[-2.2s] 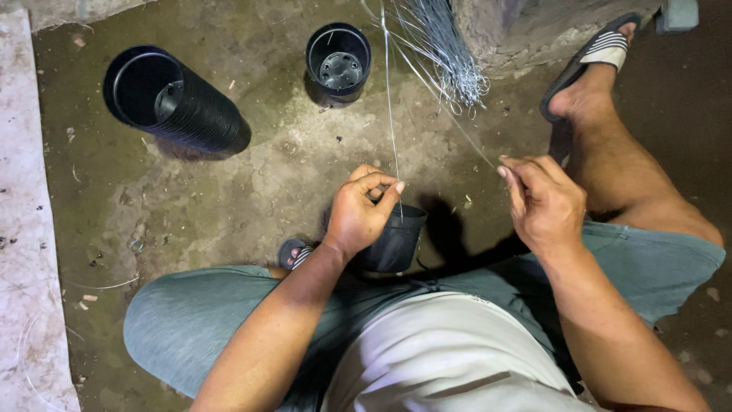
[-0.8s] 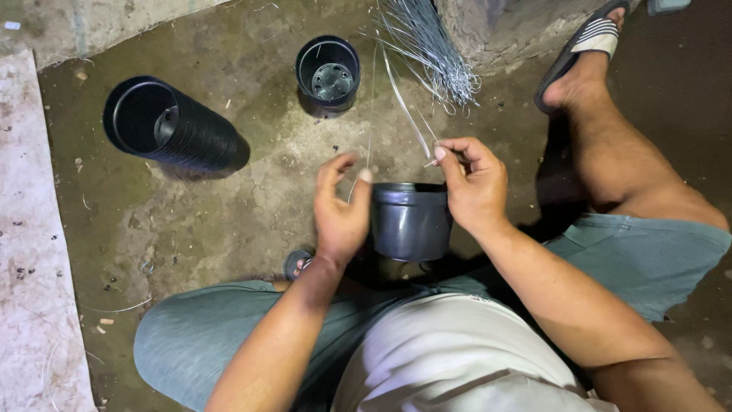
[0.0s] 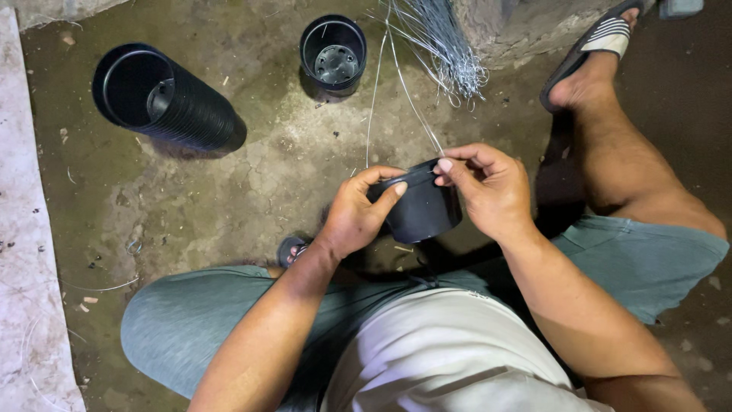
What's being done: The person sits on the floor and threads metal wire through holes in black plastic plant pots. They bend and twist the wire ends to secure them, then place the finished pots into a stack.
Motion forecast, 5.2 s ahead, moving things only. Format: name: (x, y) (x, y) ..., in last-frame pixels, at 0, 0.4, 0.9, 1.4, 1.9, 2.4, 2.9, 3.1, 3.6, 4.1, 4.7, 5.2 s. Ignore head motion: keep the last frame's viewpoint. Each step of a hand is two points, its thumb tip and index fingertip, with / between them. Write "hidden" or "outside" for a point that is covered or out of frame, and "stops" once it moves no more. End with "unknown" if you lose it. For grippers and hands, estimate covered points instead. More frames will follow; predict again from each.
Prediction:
black plastic plant pot: (420, 206) (421, 204) (422, 202) (414, 198) (410, 202) (413, 197) (403, 181) (405, 186) (406, 201) (414, 213) (383, 197) (386, 209)
metal wire pot hanger: (398, 80) (411, 77) (406, 70) (362, 81) (365, 66) (394, 74) (391, 86) (380, 91) (379, 106) (384, 102) (401, 103) (390, 111)
left hand: (403, 190)/(405, 179) (399, 189)/(402, 180) (401, 191)/(403, 180) (399, 191)/(398, 181) (397, 196)/(398, 186) (402, 209)/(406, 192) (407, 210)/(409, 205) (409, 212)/(411, 208) (404, 203)/(405, 200) (414, 198)/(408, 189) (413, 197)/(415, 192) (409, 192)/(409, 188)
right hand: (447, 162)/(444, 155) (453, 164)/(451, 156) (448, 167)/(447, 160) (436, 171)/(438, 166) (424, 181)/(430, 177) (429, 204)/(437, 191) (422, 214)/(431, 203) (420, 215)/(429, 206) (419, 212)/(420, 198) (422, 194)/(418, 188) (424, 201)/(426, 199) (427, 207)/(427, 204)

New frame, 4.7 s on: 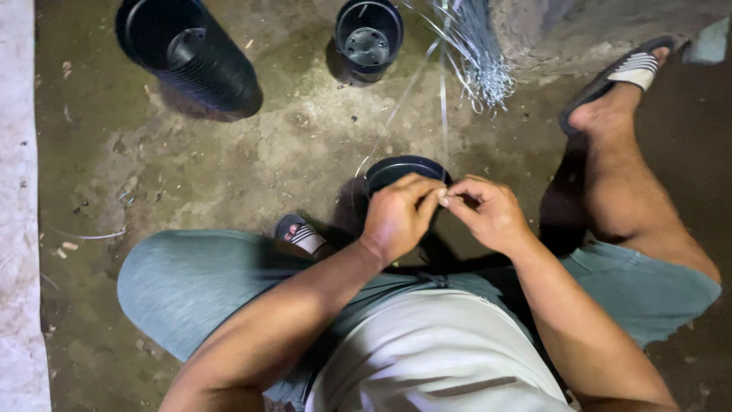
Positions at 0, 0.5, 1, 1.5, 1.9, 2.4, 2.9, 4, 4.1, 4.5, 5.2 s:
black plastic plant pot: (406, 189) (407, 202) (405, 216) (421, 221) (430, 207) (414, 195) (414, 193) (387, 184) (388, 185) (401, 133) (378, 23)
metal wire pot hanger: (441, 97) (422, 106) (430, 108) (435, 100) (424, 97) (413, 156) (419, 160) (396, 116) (384, 110) (373, 65) outside
left hand: (440, 193)/(441, 189) (435, 187)/(435, 184) (436, 191)/(437, 185) (438, 188)/(441, 181) (431, 170)/(426, 167) (409, 119)/(414, 104) (413, 130)/(417, 123) (388, 114)/(392, 99) (377, 104)/(380, 89) (338, 62)/(288, 2) (315, 32)/outside
right hand: (445, 199)/(446, 198) (447, 206)/(447, 203) (438, 205)/(444, 205) (442, 210)/(440, 201) (446, 214)/(446, 209) (442, 220)/(441, 215) (441, 215)/(440, 211) (409, 226)/(393, 209) (413, 227)/(394, 208) (415, 176)/(405, 163) (374, 57)/(383, 58)

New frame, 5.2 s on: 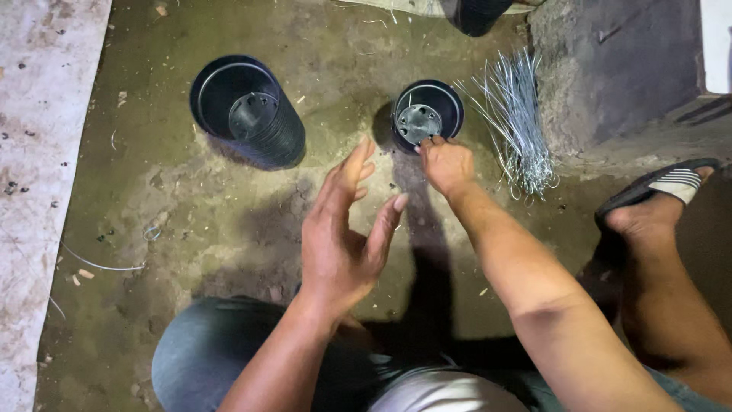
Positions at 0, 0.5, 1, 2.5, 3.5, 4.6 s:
metal wire pot hanger: hidden hidden hidden (434, 181) (410, 275) (477, 279)
left hand: (401, 200)/(365, 137) (400, 206)/(373, 145) (411, 218)/(397, 160) (453, 275)/(460, 261) (372, 217)/(384, 208) (466, 295)/(471, 288)
right hand: (419, 149)/(427, 149) (448, 167)/(450, 154) (502, 184)/(499, 179) (465, 287)/(447, 294) (452, 339)/(447, 356) (488, 274)/(483, 268)

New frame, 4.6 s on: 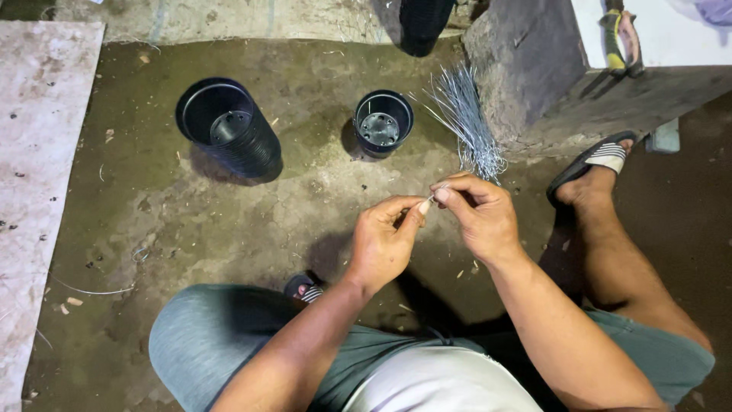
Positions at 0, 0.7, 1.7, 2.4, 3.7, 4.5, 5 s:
metal wire pot hanger: (430, 198) (431, 204) (434, 219) (421, 194) (432, 233) (419, 238) (418, 236)
left hand: (423, 210)/(426, 206) (425, 213)/(430, 211) (427, 227)/(429, 220) (411, 216)/(412, 201) (414, 206)/(413, 192) (406, 199)/(411, 187) (400, 194)/(405, 182)
right hand: (438, 194)/(434, 190) (439, 199)/(437, 198) (443, 224)/(439, 215) (445, 182)/(446, 181) (431, 215)/(425, 216) (425, 216)/(424, 220) (418, 216)/(419, 219)

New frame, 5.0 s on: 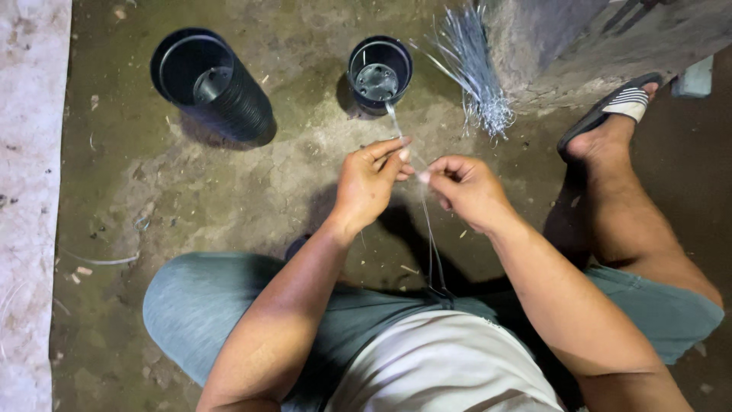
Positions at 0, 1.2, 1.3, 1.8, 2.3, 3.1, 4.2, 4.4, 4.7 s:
metal wire pot hanger: (423, 200) (407, 190) (406, 190) (412, 191) (406, 187) (405, 186) (414, 209) (411, 207) (419, 193)
left hand: (403, 156)/(408, 142) (395, 169)/(394, 153) (404, 181)/(403, 160) (403, 181)/(403, 168) (395, 174)/(398, 170) (385, 162)/(389, 162) (406, 179)/(407, 155) stops
right hand: (423, 179)/(424, 182) (407, 213)/(409, 207) (407, 211)/(410, 209) (421, 210)/(421, 212) (408, 224)/(408, 222) (416, 213)/(416, 209) (419, 200)/(424, 191) (421, 192)/(417, 187) (441, 185)/(432, 182)

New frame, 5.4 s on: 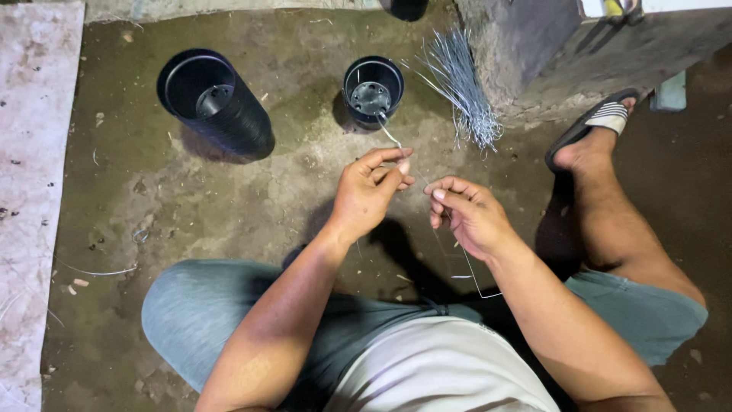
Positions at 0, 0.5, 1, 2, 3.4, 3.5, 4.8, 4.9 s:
metal wire pot hanger: (423, 206) (419, 211) (415, 204) (398, 189) (396, 220) (393, 213) (460, 145) (463, 149)
black plastic plant pot: (197, 85) (197, 85) (197, 85) (197, 85) (197, 85) (197, 85) (187, 71) (176, 59)
left hand: (404, 167)/(408, 154) (406, 169)/(410, 155) (404, 167)/(405, 156) (382, 161)/(385, 158) (386, 149)/(389, 147) (390, 142)/(390, 137) (229, 90)/(228, 90) (224, 78)/(222, 75)
right hand: (439, 194)/(430, 194) (438, 199)/(429, 200) (444, 196)/(434, 197) (419, 212)/(417, 204) (424, 273)/(414, 268) (423, 262)/(416, 253) (430, 229)/(426, 224) (434, 228)/(429, 223)

